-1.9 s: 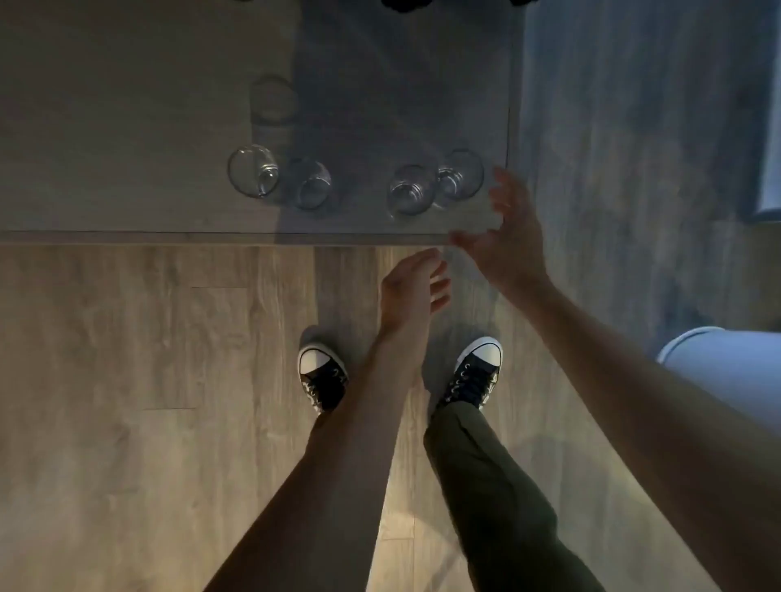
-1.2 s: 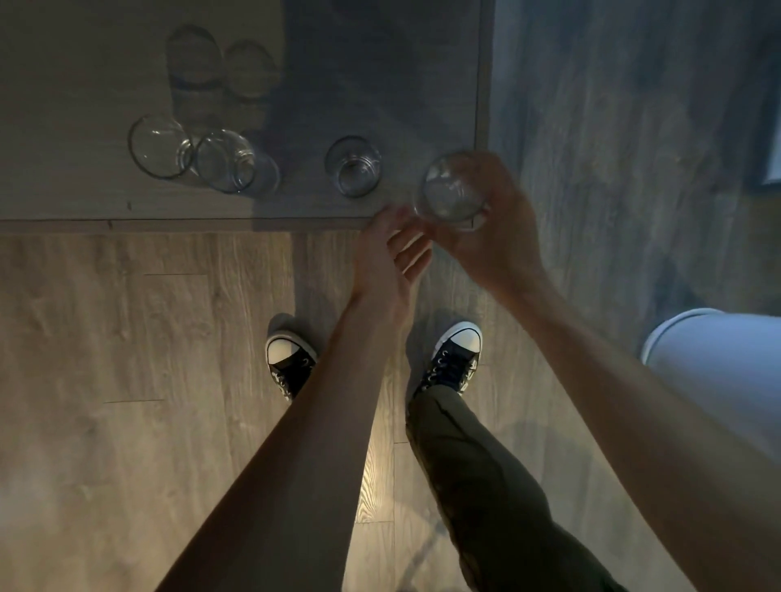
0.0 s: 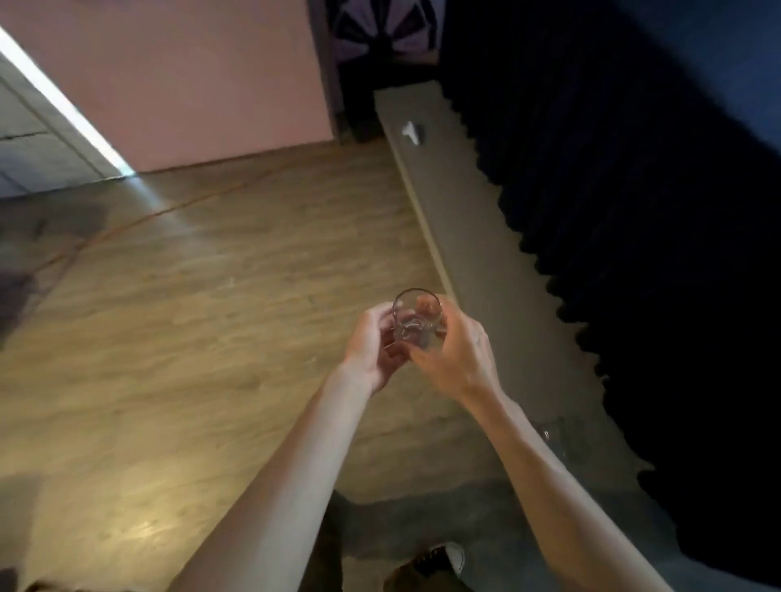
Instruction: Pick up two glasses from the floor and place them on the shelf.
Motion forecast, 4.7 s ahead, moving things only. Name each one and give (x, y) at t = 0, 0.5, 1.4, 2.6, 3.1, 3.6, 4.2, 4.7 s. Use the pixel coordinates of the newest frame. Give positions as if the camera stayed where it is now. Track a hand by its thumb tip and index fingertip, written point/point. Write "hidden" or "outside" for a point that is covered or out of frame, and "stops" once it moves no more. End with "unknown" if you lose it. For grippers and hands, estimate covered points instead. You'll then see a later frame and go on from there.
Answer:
clear drinking glass: (417, 317) (95, 196) outside outside outside outside outside hidden
left hand: (400, 307)/(416, 317) (81, 190)/(106, 199) outside outside outside outside outside outside
right hand: (399, 343)/(420, 301) (66, 225)/(94, 178) outside outside outside outside outside outside

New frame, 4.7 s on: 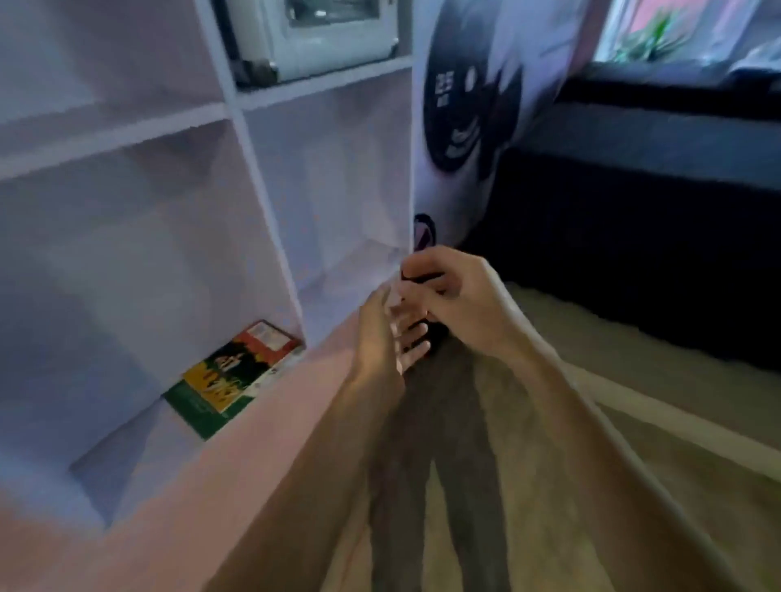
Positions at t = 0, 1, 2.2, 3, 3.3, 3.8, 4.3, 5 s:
left hand: (391, 284)/(425, 294) outside outside outside outside outside outside outside
right hand: (398, 280)/(397, 265) outside outside outside outside outside outside outside

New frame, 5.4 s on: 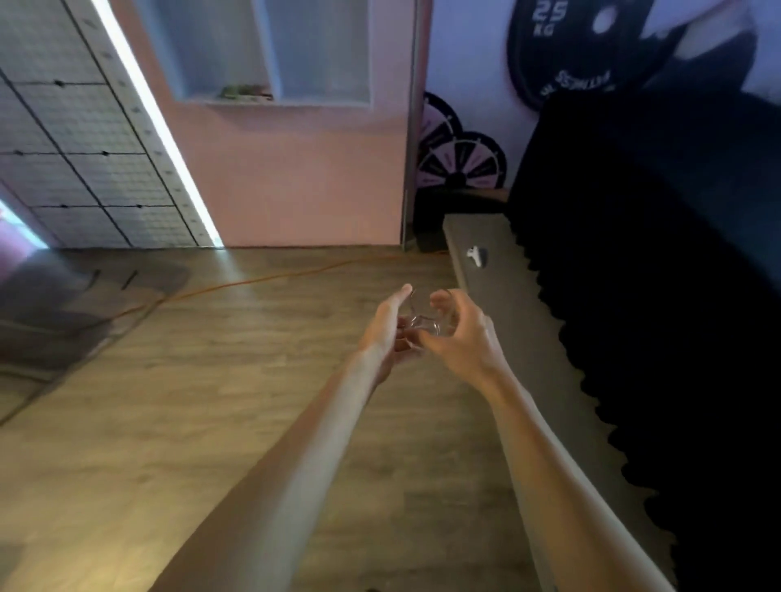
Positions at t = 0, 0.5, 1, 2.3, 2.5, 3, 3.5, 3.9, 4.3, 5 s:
clear drinking glass: (428, 316) (313, 218) (281, 146) outside outside outside outside outside outside hidden
left hand: (413, 288)/(427, 316) (300, 204)/(312, 219) (270, 139)/(283, 150) outside outside outside outside outside outside (320, 124)/(322, 152)
right hand: (409, 331)/(429, 300) (306, 228)/(314, 207) (281, 153)/(284, 140) outside outside outside outside outside outside (307, 130)/(330, 127)

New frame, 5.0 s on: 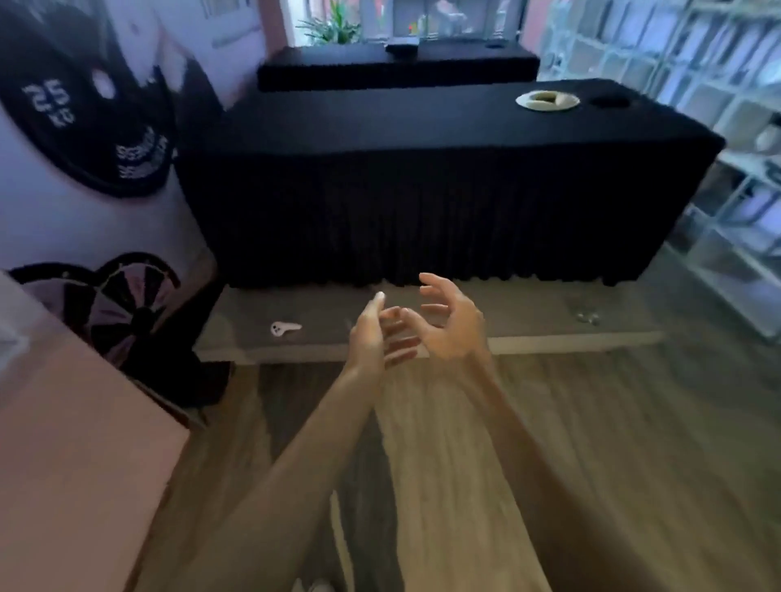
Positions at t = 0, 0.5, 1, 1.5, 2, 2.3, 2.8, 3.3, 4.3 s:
clear drinking glass: (594, 317) (594, 317) (594, 317) (594, 317) (594, 317) (594, 317) (594, 317) (612, 322) (630, 284)
left hand: (382, 294)/(406, 316) (606, 282)/(615, 304) (681, 252)/(691, 274) (701, 240)/(710, 257) (652, 258)/(663, 262) (623, 283)/(631, 290) (599, 321)/(604, 321) (600, 321)/(606, 325) (641, 279)/(645, 279)
right hand: (399, 311)/(416, 274) (627, 298)/(628, 294) (698, 261)/(704, 255) (730, 240)/(730, 235) (679, 256)/(675, 250) (647, 280)/(647, 273) (610, 321)/(607, 308) (613, 319)/(611, 314) (670, 280)/(640, 275)

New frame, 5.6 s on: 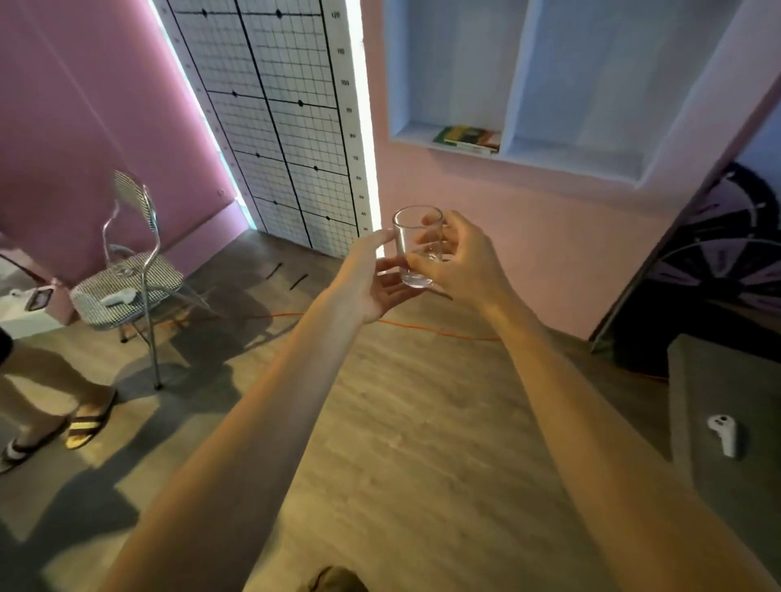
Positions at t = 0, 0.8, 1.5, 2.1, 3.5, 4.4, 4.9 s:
clear drinking glass: (420, 245) (371, 64) outside outside hidden hidden hidden
left hand: (403, 235)/(413, 260) (365, 58)/(372, 77) outside outside (517, 73)/(526, 88) outside outside
right hand: (404, 256)/(420, 228) (359, 73)/(375, 47) outside outside (513, 89)/(527, 96) outside outside

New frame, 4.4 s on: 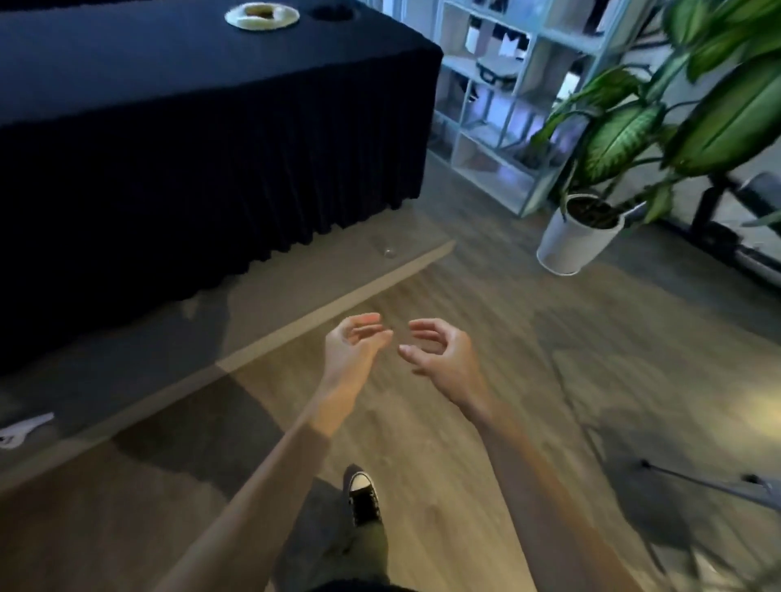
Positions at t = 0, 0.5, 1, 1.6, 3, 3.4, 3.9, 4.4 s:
clear drinking glass: (389, 249) (389, 249) (389, 249) (389, 249) (393, 247) (392, 245) (377, 232) (370, 293)
left hand: (390, 338)/(382, 322) (440, 241)/(440, 245) (450, 184)/(440, 186) (421, 167)/(416, 168) (385, 251)/(387, 248) (380, 245)/(386, 245) (371, 233)/(371, 229) (368, 305)/(368, 285)
right hand: (398, 349)/(406, 330) (454, 244)/(452, 241) (469, 175)/(466, 177) (440, 161)/(431, 158) (394, 249)/(387, 243) (396, 244)/(385, 238) (391, 226)/(368, 226) (396, 274)/(363, 288)

